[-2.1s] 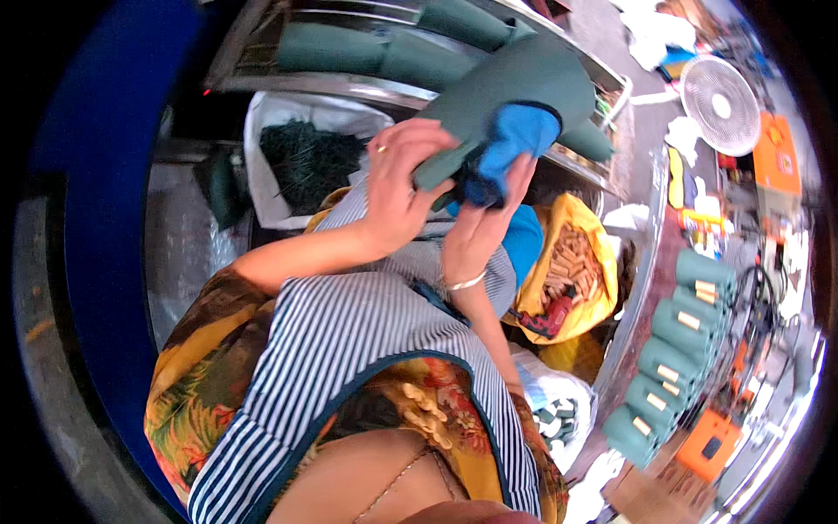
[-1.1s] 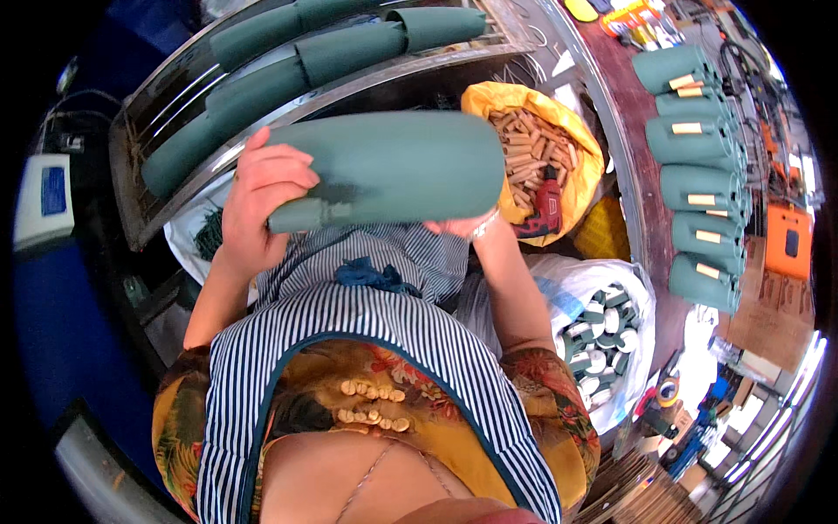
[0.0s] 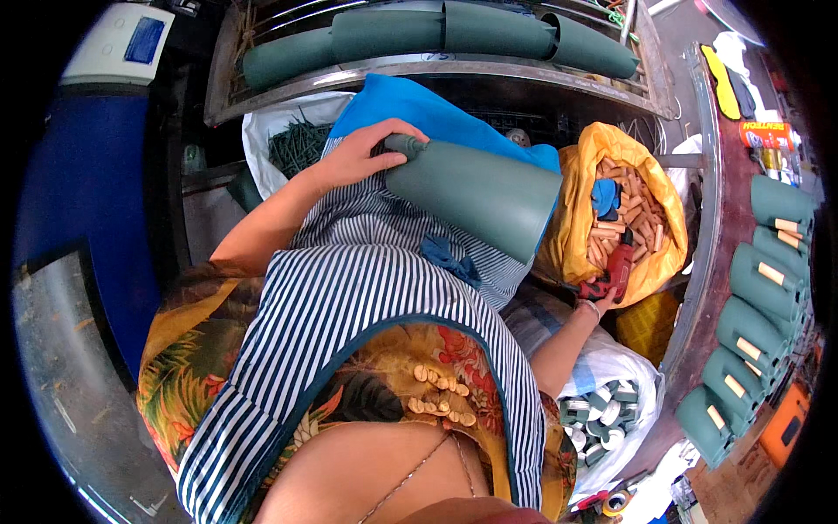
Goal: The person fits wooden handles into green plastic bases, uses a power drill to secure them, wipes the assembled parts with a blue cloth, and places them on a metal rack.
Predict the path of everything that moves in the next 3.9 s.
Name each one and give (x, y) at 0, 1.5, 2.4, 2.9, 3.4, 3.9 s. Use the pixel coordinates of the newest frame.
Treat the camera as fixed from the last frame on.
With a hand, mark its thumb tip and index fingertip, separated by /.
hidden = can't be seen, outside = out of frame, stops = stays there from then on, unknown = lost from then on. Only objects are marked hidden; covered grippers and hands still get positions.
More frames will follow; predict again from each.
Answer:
green plastic jug body: (471, 194) (454, 202) (465, 197) (471, 197) (474, 203) (486, 221)
red power drill: (614, 271) (512, 264) (512, 253) (506, 244) (490, 241) (510, 289)
left hand: (404, 158)/(421, 140) (406, 186)/(404, 170) (410, 197)/(409, 177) (418, 197)/(420, 178) (419, 196)/(418, 176) (431, 209)/(434, 192)
right hand: (618, 285)/(607, 276) (555, 317)/(527, 297) (558, 300)/(534, 293) (555, 294)/(533, 287) (538, 287)/(523, 278) (551, 347)/(534, 322)

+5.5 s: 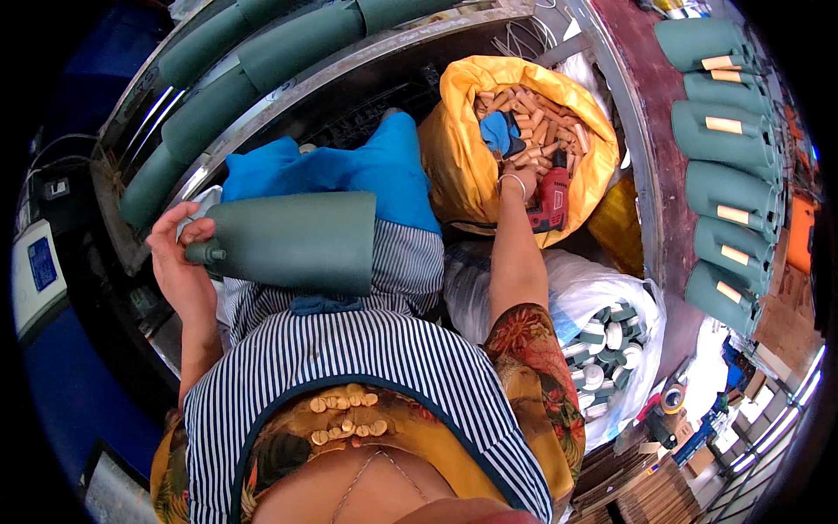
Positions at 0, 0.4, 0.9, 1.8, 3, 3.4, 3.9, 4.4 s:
green plastic jug body: (291, 241) (294, 248) (285, 273) (345, 254) (291, 158) (265, 135) (243, 116) (327, 218)
wooden handle: hidden (532, 175) (287, 277) (286, 258) (258, 211) (245, 198) (220, 207) (271, 192)
green and white jug top: hidden hidden hidden hidden (372, 203) (362, 173) (378, 166) hidden
left hand: (151, 236)/(184, 210) (186, 229)/(215, 205) (204, 225)/(226, 202) (274, 288)/(266, 233) (280, 200)/(302, 196) (267, 192)/(293, 183) (263, 209)/(266, 194) (248, 207)/(247, 177)
right hand: (514, 163)/(525, 168) (513, 173)/(538, 163) (298, 290)/(280, 266) (508, 244)/(538, 226) (356, 252)/(412, 169) (358, 212)/(399, 118) (342, 208)/(375, 175) (545, 429)/(547, 435)

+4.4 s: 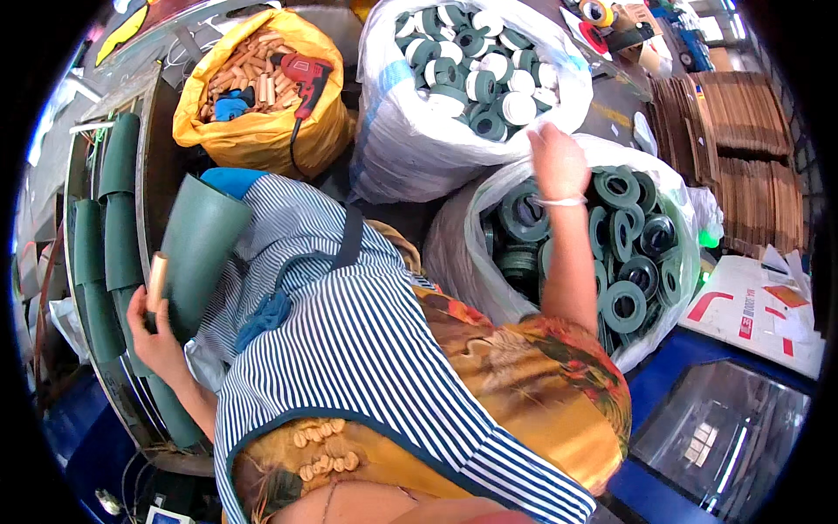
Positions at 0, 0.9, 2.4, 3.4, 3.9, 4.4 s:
green plastic jug body: (196, 252) (158, 309) (159, 257) outside outside outside
wooden handle: (157, 280) (121, 351) (189, 253) outside outside outside
green plastic base ring: hidden (246, 191) (227, 161) outside hidden hidden
left hand: (157, 302)/(140, 291) (148, 380)/(137, 379) (178, 320)/(164, 307) (159, 227)/(158, 177) (197, 316)/(173, 317) (223, 395)/(221, 406)
right hand: (527, 136)/(542, 139) (257, 182)/(248, 156) (214, 132)/(202, 161) outside outside outside

